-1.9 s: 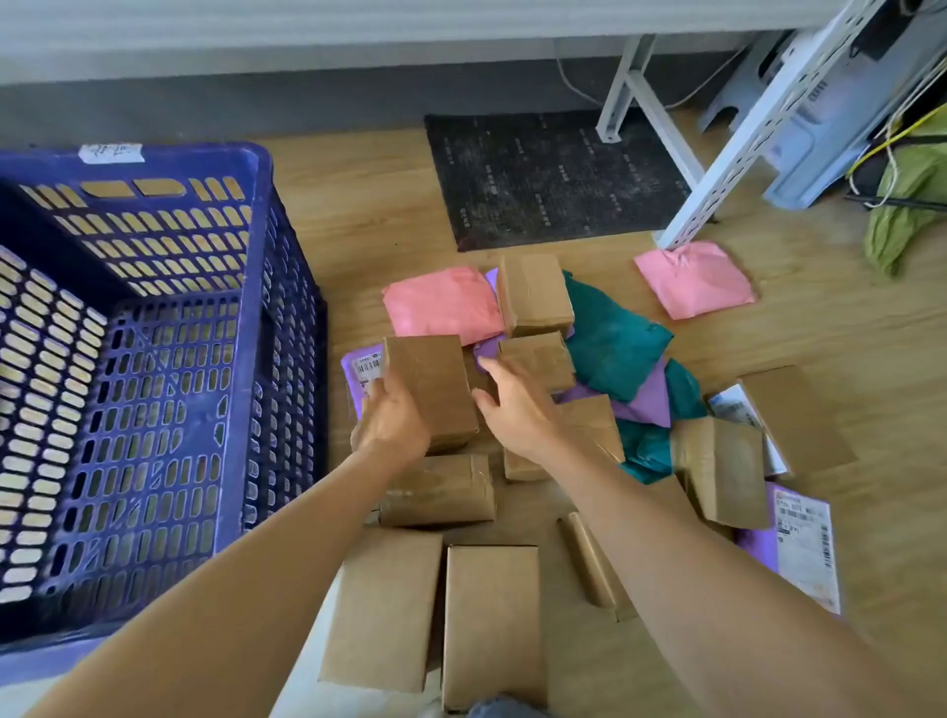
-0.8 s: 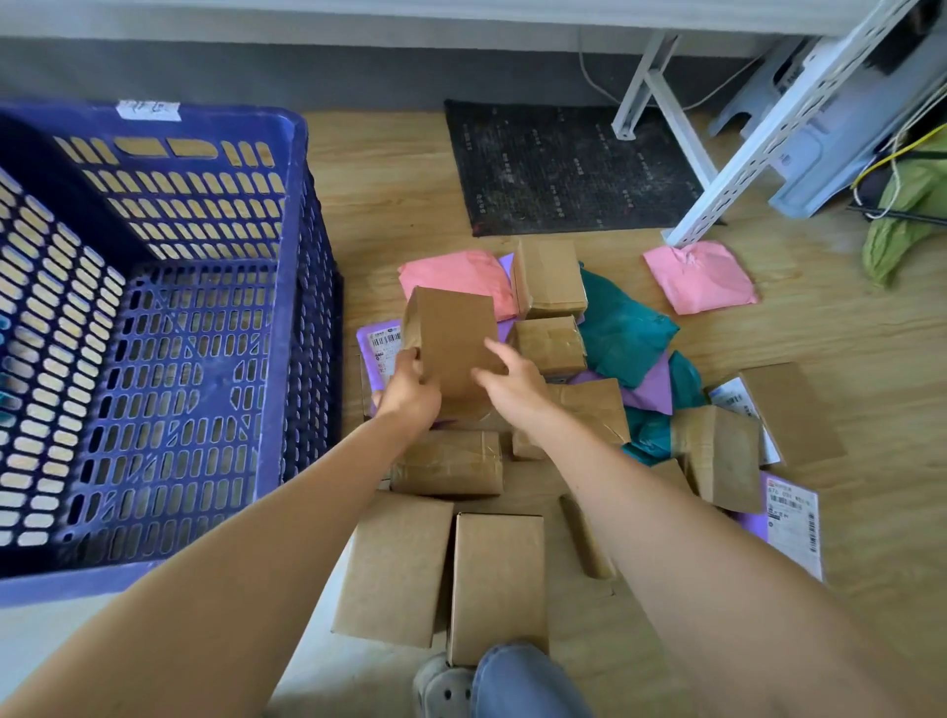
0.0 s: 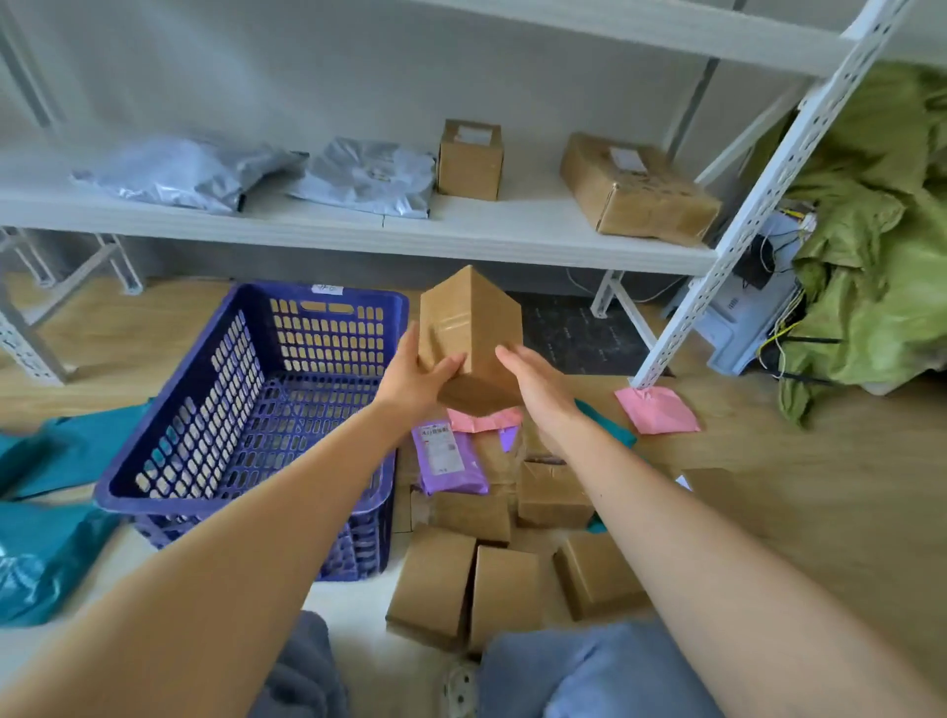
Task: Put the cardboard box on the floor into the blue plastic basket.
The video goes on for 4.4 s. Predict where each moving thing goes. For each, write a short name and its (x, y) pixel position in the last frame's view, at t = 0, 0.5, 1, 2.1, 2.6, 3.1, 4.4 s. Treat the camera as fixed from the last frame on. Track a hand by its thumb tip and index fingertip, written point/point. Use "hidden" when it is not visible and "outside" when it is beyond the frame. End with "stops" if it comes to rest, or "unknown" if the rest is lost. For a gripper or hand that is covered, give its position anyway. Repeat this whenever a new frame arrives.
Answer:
brown cardboard box with blue-marked white label: (471, 339) (331, 330) (273, 345) (301, 440) (332, 480) (338, 490) hidden
left hand: (463, 349)/(416, 318) (327, 336)/(282, 315) (269, 346)/(265, 355) (274, 428)/(278, 434) (291, 475)/(309, 474) (304, 493)/(318, 492) (497, 397)/(503, 383)
right hand: (498, 345)/(508, 342) (333, 314)/(357, 330) (287, 328)/(292, 348) (322, 429)/(324, 441) (356, 480)/(355, 485) (346, 483)/(354, 487) (558, 401)/(564, 396)

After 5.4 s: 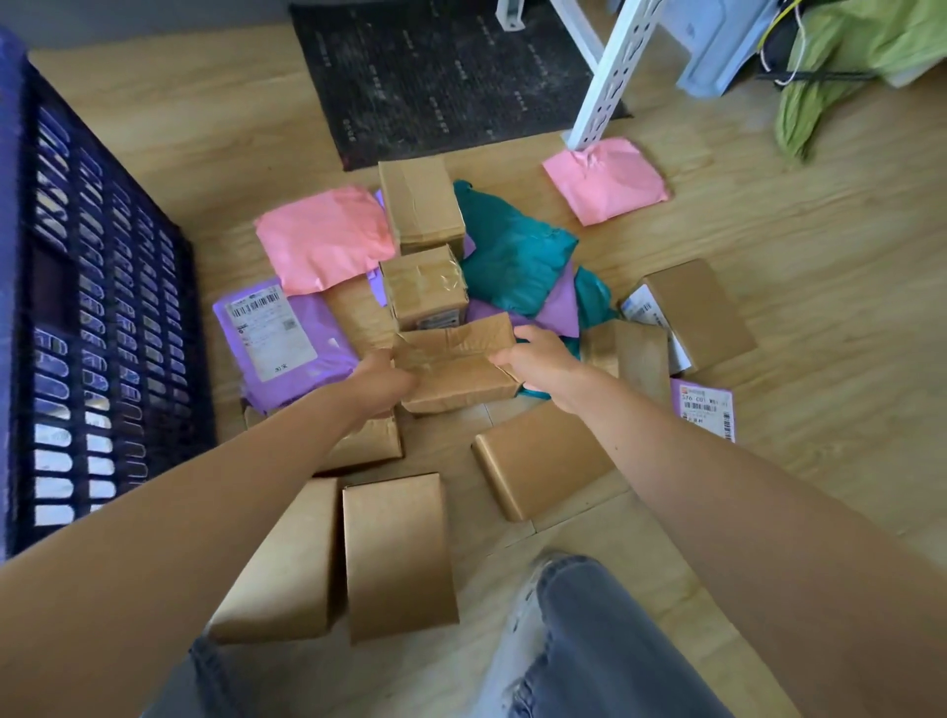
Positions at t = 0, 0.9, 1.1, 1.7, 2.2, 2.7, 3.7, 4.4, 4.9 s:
taped cardboard box with large white label: (456, 364) (219, 218) outside outside outside outside outside outside outside
left hand: (421, 370)/(415, 356) (136, 212)/(164, 189) outside outside outside outside outside outside outside
right hand: (488, 354)/(516, 326) (382, 195)/(427, 39) (114, 143)/outside outside outside outside outside/(3, 474) outside outside

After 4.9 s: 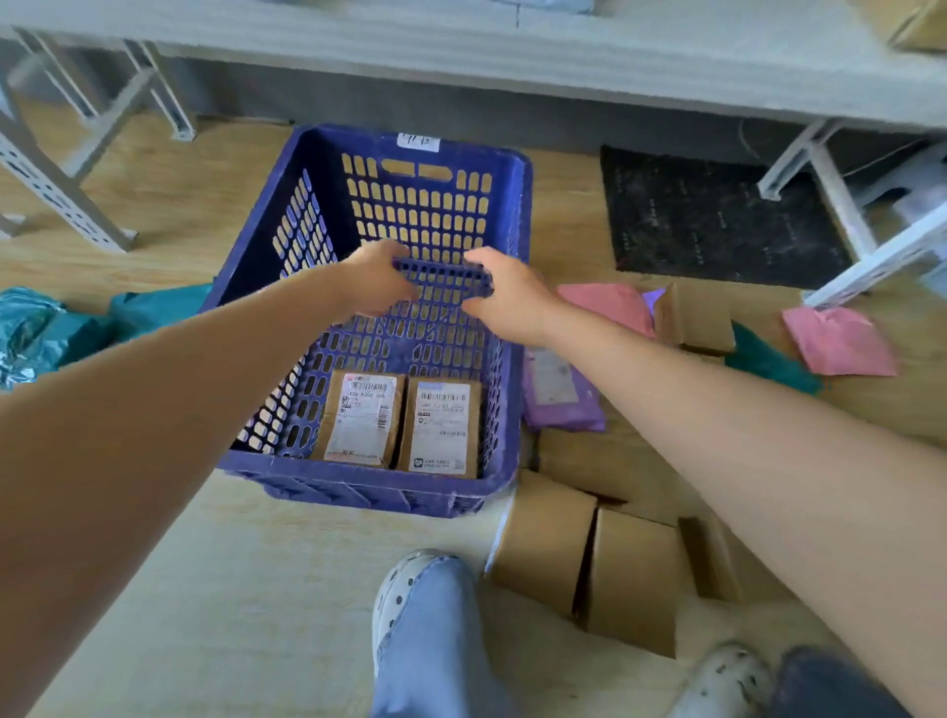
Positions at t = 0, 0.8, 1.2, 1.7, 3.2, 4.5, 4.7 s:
small taped cardboard box with two labels: (685, 386) (685, 386) (685, 386) (691, 385) (531, 193) (319, 355) (321, 359)
left hand: (420, 289)/(407, 247) (673, 387)/(672, 350) (662, 411)/(660, 347) (680, 414)/(682, 350) (528, 213)/(420, 115) (288, 353)/(272, 338) (295, 353)/(278, 337)
right hand: (467, 300)/(466, 248) (772, 414)/(756, 379) (749, 428)/(745, 398) (730, 426)/(718, 396) (605, 201)/(625, 168) (335, 358)/(346, 325) (340, 361)/(349, 329)

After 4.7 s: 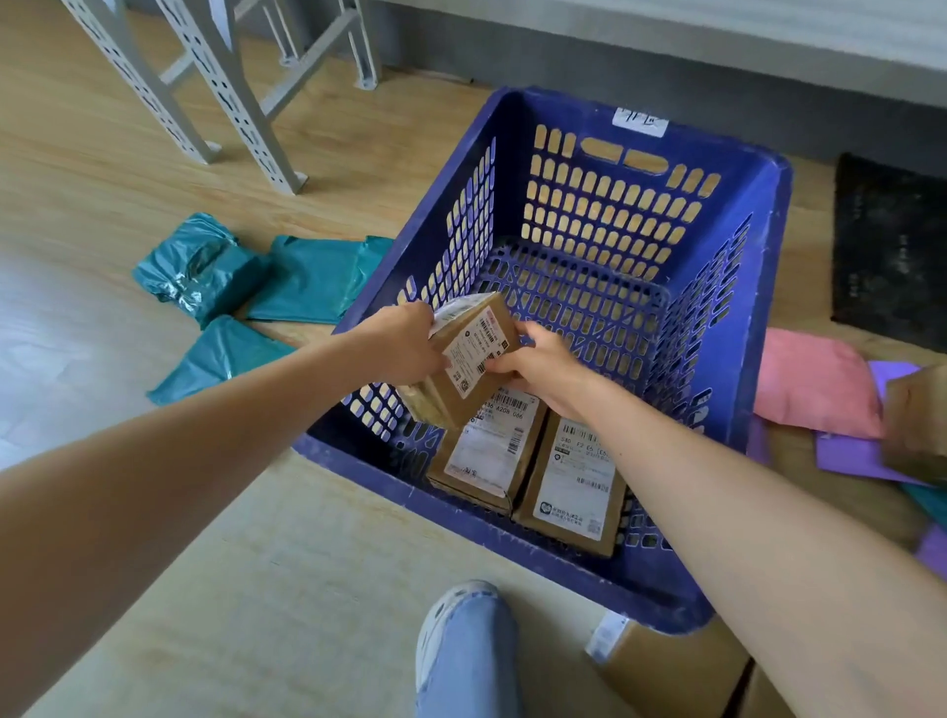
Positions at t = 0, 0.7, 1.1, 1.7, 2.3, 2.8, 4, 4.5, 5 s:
small taped cardboard box with two labels: (465, 360) (476, 349) (494, 344) (501, 304) (512, 307) (510, 316) (505, 324) (493, 335) (488, 337)
left hand: (448, 355)/(431, 330) (469, 343)/(452, 313) (500, 334)/(473, 312) (461, 302)/(468, 272) (506, 371)/(483, 267) (493, 386)/(487, 272) (500, 395)/(500, 285) (458, 341)/(451, 325) (442, 322)/(449, 324)
right hand: (487, 370)/(500, 331) (501, 353)/(500, 322) (523, 356)/(519, 321) (509, 312)/(539, 286) (508, 343)/(548, 309) (514, 445)/(520, 395) (523, 452)/(526, 402) (487, 333)/(522, 320) (485, 332)/(503, 336)

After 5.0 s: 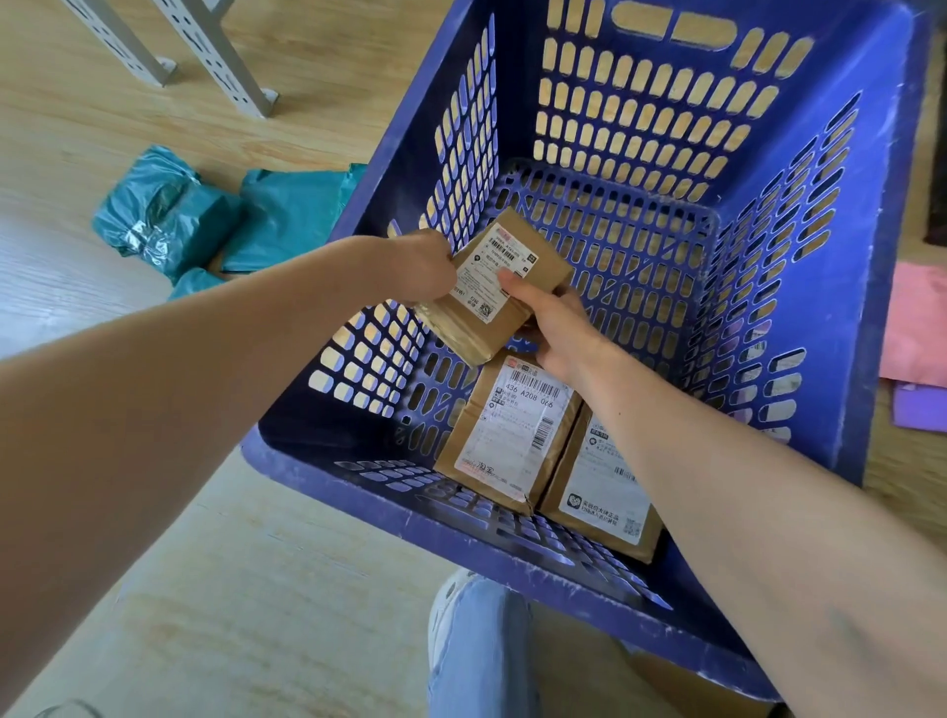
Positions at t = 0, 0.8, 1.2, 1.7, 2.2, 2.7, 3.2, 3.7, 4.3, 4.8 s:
small taped cardboard box with two labels: (493, 286) (465, 310) (463, 317) (460, 321) (440, 359) (430, 381) stops
flat oblong taped cardboard box: hidden hidden hidden hidden hidden hidden (809, 549) (809, 549) (794, 539) (884, 550)
left hand: (436, 267)/(446, 269) (422, 365)/(468, 319) (426, 388)/(464, 340) (432, 400)/(426, 390) (446, 423)/(437, 429) (447, 426)/(438, 434) (726, 375)/(705, 280) outside (777, 545)/(725, 488) (832, 519)/(797, 499)
right hand: (492, 277)/(515, 281) (457, 307)/(505, 283) (458, 317)/(522, 276) (457, 321)/(490, 278) (456, 358)/(465, 319) (436, 377)/(445, 346) (715, 229)/(702, 183) outside (914, 612)/(895, 573) outside

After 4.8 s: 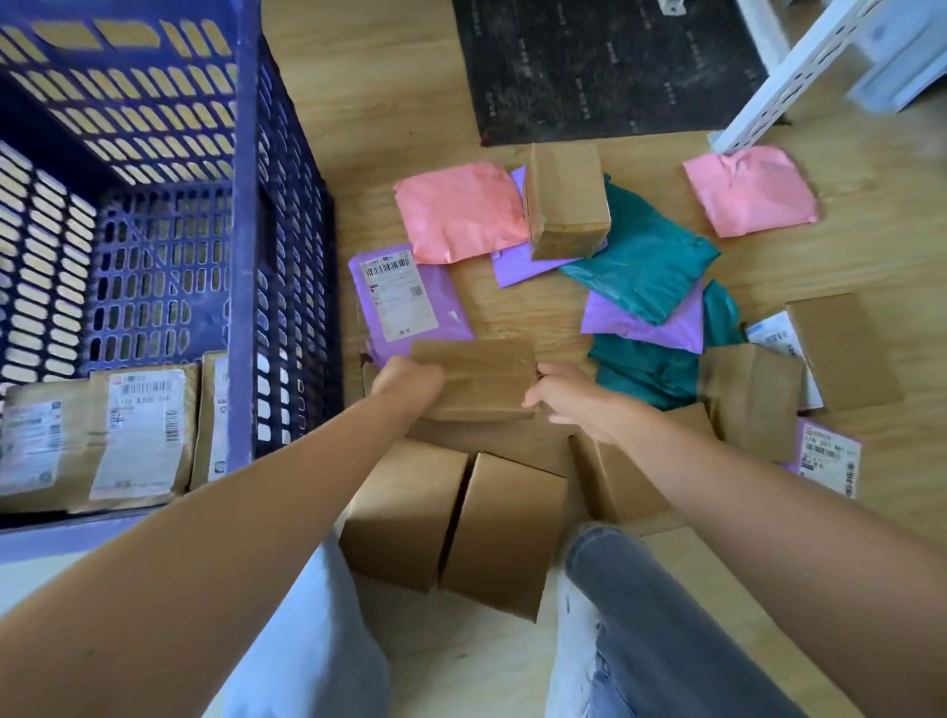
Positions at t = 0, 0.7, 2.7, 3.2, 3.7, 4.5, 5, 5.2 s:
flat oblong taped cardboard box: (472, 379) (315, 140) (223, 323) (201, 326) stops
plain brown cardboard box: (505, 533) (505, 533) (505, 533) (505, 533) (505, 533) (501, 530) (532, 509) (564, 454)
left hand: (423, 375)/(416, 373) (232, 180)/(167, 122) (169, 323)/(174, 326) (131, 295)/(154, 263) (180, 277)/(211, 193) (443, 559)/(468, 506) (496, 547)/(494, 474) (529, 481)/(542, 409)
right hand: (527, 402)/(530, 381) (433, 214)/(446, 45) unknown

